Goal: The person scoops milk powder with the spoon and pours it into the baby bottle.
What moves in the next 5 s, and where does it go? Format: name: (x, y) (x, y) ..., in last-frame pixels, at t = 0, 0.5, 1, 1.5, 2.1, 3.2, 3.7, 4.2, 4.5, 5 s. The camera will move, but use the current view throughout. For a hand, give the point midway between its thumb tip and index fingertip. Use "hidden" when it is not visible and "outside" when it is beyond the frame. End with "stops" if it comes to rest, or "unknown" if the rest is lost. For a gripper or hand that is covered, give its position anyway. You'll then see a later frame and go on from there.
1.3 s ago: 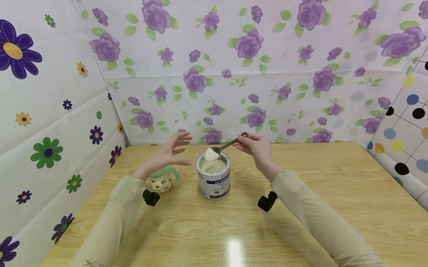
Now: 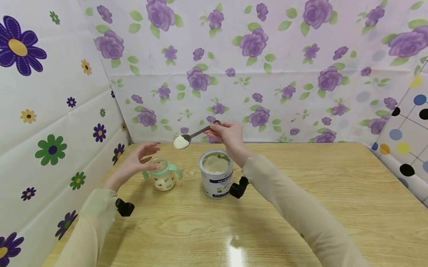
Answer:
brown long-handled spoon: (195, 135) (182, 138) (175, 143) (173, 145) (170, 146) (167, 149) (165, 152) (164, 153) stops
left hand: (157, 153) (157, 161) (159, 165) stops
right hand: (208, 124) (194, 128) (187, 132) (184, 133) (181, 134) (174, 137) (170, 139) (167, 141) (164, 143) (164, 148)

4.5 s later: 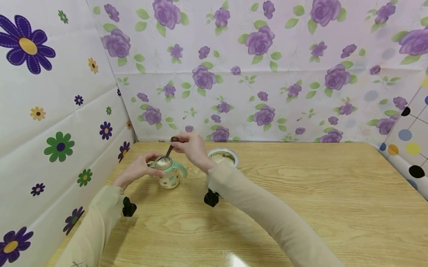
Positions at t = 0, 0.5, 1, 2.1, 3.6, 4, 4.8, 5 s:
brown long-handled spoon: (168, 153) (168, 154) (169, 156) (168, 156) (177, 141) (187, 137) (217, 134) (221, 136)
left hand: (164, 163) (164, 163) (164, 164) (164, 163) (165, 165) (165, 163) (167, 151) (175, 149)
right hand: (170, 142) (169, 146) (170, 149) (170, 148) (187, 129) (198, 125) (227, 124) (231, 125)

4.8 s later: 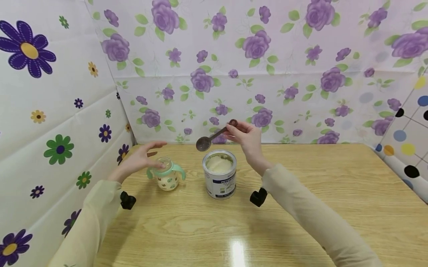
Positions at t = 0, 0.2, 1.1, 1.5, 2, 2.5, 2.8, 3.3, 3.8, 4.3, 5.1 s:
brown long-handled spoon: (215, 136) (219, 137) (228, 152) (228, 153) (225, 156) (220, 162) (222, 162) (225, 162) (228, 157) stops
left hand: (166, 153) (173, 151) (207, 161) (209, 162) stops
right hand: (225, 126) (228, 126) (233, 145) (231, 150) (227, 153) (222, 155) (224, 154) (230, 152) (236, 147) (238, 145) (240, 144)

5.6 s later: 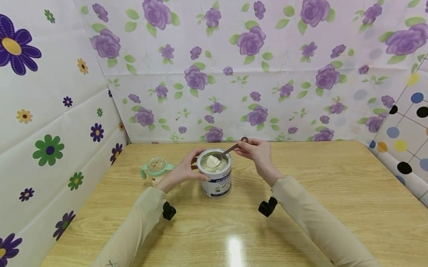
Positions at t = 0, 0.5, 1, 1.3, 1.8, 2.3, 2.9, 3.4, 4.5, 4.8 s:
brown long-handled spoon: (226, 152) (228, 150) (226, 143) (220, 141) (202, 139) (186, 138) (175, 143) (171, 146) (164, 150) (163, 152)
left hand: (205, 162) (205, 159) (192, 148) (181, 147) (162, 151) (153, 158) (154, 163) (156, 164) stops
right hand: (235, 142) (237, 141) (236, 135) (231, 132) (215, 130) (199, 128) (187, 132) (181, 135) (172, 138) (170, 139)

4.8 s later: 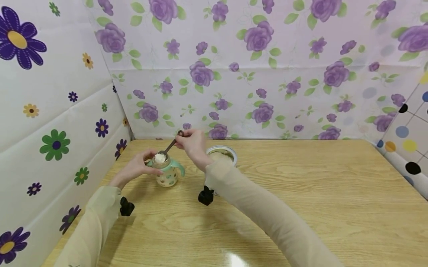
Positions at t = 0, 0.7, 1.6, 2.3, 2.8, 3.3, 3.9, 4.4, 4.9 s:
brown long-handled spoon: (168, 149) (167, 151) (166, 156) (167, 156) (168, 155) (167, 153) (167, 149) (178, 138) (192, 136)
right hand: (175, 136) (171, 142) (168, 149) (169, 153) (169, 151) (169, 147) (173, 139) (187, 131) (201, 126)

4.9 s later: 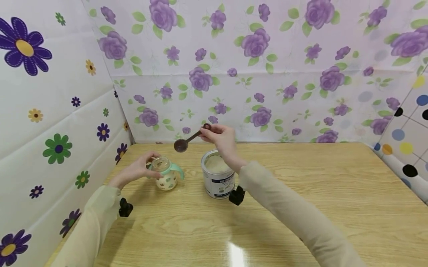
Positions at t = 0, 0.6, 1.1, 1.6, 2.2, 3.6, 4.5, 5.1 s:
brown long-handled spoon: (191, 139) (209, 136) (221, 137) (228, 144) (229, 154) (219, 160) (219, 164) (223, 163)
left hand: (162, 166) (162, 160) (179, 153) (199, 157) (207, 162) (211, 162) stops
right hand: (200, 129) (219, 127) (231, 129) (235, 137) (235, 149) (223, 155) (223, 155) (228, 153)

